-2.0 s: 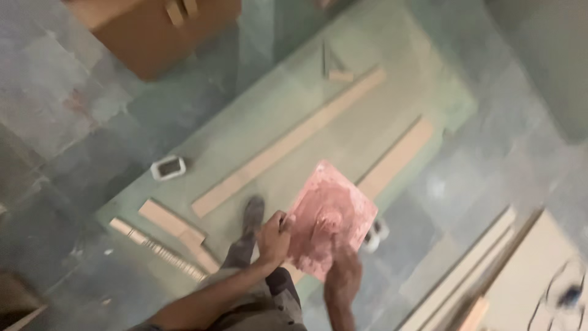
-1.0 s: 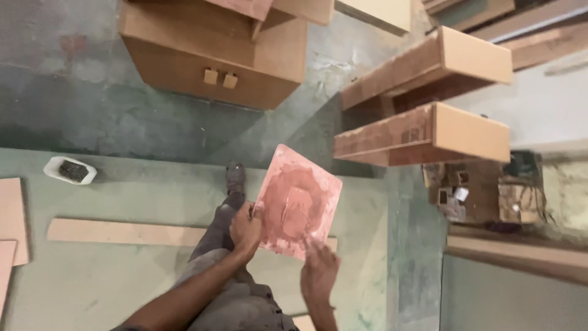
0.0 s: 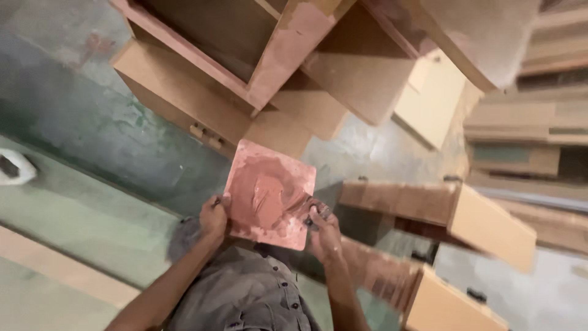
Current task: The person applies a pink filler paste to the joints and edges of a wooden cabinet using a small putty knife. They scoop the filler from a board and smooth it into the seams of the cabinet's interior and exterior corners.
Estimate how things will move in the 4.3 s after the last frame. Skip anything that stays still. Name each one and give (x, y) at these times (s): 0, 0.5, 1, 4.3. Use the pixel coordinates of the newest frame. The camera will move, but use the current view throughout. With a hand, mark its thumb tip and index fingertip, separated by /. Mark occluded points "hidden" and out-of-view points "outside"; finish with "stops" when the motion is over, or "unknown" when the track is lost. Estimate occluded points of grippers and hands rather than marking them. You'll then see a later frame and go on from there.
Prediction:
square board with pink filler: (269, 195) (284, 173) (282, 154) (274, 142)
small flat putty knife: (301, 208) (329, 184) (323, 171) (288, 161)
left hand: (225, 196)/(224, 202) (257, 192)/(253, 191) (257, 168)/(254, 166) (146, 139)/(136, 137)
right hand: (313, 209)/(309, 206) (336, 176)/(330, 175) (328, 166)/(325, 164) (288, 165)/(290, 159)

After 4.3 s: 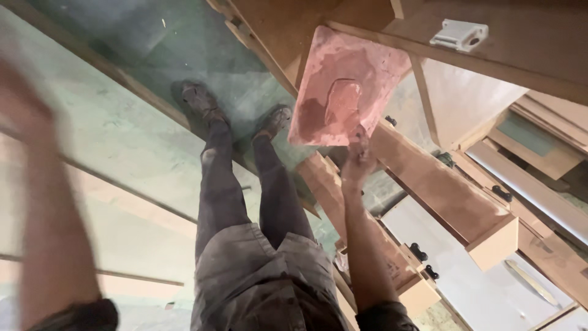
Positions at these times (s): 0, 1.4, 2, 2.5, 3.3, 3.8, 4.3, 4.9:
small flat putty knife: (356, 131) (352, 137) (315, 139) (358, 210) hidden hidden hidden hidden
left hand: (97, 13)/outside (299, 128)/(294, 128) (297, 118)/(296, 115) (340, 130)/(332, 115) unknown
right hand: (354, 139)/(360, 128) (348, 145)/(348, 135) (318, 151)/(321, 133) (337, 147)/(345, 122) unknown

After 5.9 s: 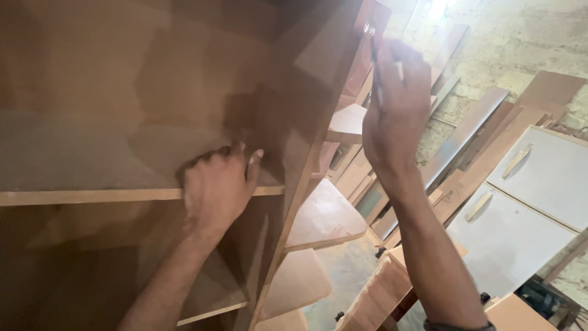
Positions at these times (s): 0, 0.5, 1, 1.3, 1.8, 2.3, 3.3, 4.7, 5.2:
small flat putty knife: (375, 57) (371, 80) (356, 97) (356, 127) (355, 152) (332, 131) (346, 199) (362, 136) (360, 132)
left hand: (258, 152)/(238, 155) (257, 153)/(236, 151) (257, 152)/(238, 152) (257, 154)/(239, 148) (257, 154)/(238, 155) (255, 162)/(238, 160) (260, 171)/(240, 166) (262, 164)/(246, 167) (261, 164)/(242, 170)
right hand: (386, 77)/(379, 37) (378, 98)/(372, 63) (384, 102)/(354, 86) (362, 133)/(354, 115) (352, 160)/(357, 145) (332, 143)/(334, 123) (340, 205)/(351, 192) (366, 137)/(366, 124) (356, 134)/(349, 129)

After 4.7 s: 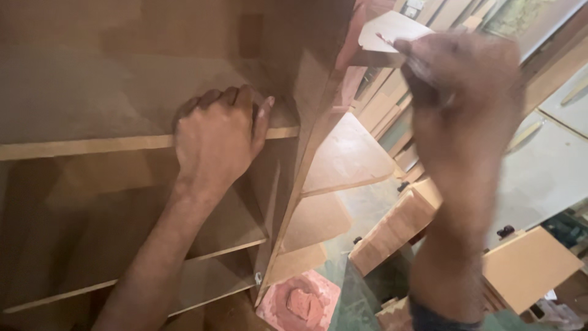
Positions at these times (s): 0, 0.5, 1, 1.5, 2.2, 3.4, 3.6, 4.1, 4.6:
small flat putty knife: (406, 55) (401, 50) (362, 99) (380, 69) (353, 126) (344, 111) (321, 154) (314, 164) (327, 156)
left hand: (267, 101)/(247, 105) (265, 101)/(243, 109) (267, 101)/(241, 112) (266, 104)/(242, 113) (288, 93)/(285, 80) (286, 121)/(277, 76) (279, 108)/(279, 78) (285, 116)/(280, 76) (280, 112)/(278, 87)
right hand: (411, 57)/(415, 36) (395, 52)/(384, 46) (364, 100)/(367, 77) (385, 70)/(378, 40) (353, 124)/(351, 99) (362, 123)/(346, 98) (322, 155)/(318, 138) (319, 182)/(320, 150) (332, 167)/(325, 147)

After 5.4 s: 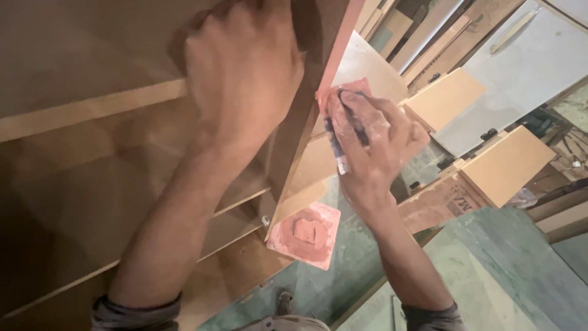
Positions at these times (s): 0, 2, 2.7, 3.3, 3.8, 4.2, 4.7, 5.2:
small flat putty knife: (342, 115) (323, 248) (297, 263) (336, 253) (343, 249) (290, 261) (271, 245) (253, 248)
left hand: (285, 33)/(274, 12) (227, 232)/(215, 226) (276, 256)/(273, 243) (294, 257)/(289, 236) (293, 260)/(292, 241) (274, 249)/(281, 242) (229, 229)/(229, 225) (225, 236)/(220, 226)
right hand: (334, 107)/(337, 89) (327, 259)/(319, 248) (300, 267)/(300, 261) (338, 255)/(339, 251) (348, 244)/(347, 243) (293, 263)/(292, 259) (266, 246)/(275, 244) (248, 249)/(257, 243)

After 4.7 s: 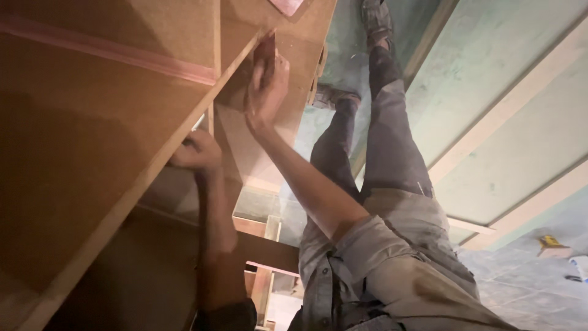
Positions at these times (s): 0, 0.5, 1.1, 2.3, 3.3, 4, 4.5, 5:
small flat putty knife: (266, 51) (248, 85) (275, 43) (262, 51) (261, 74) (210, 134) (263, 73) (249, 108)
left hand: (183, 123)/(176, 119) (202, 105)/(178, 104) (185, 111)/(166, 114) (192, 106)/(167, 102) (197, 90)/(164, 92) (176, 104)/(148, 104) (172, 135)/(142, 127) (162, 128)/(136, 120)
right hand: (261, 60)/(271, 40) (244, 95)/(246, 70) (271, 54)/(269, 45) (261, 60)/(264, 44) (255, 84)/(249, 73) (227, 134)/(241, 105) (256, 81)/(250, 64) (248, 122)/(249, 99)

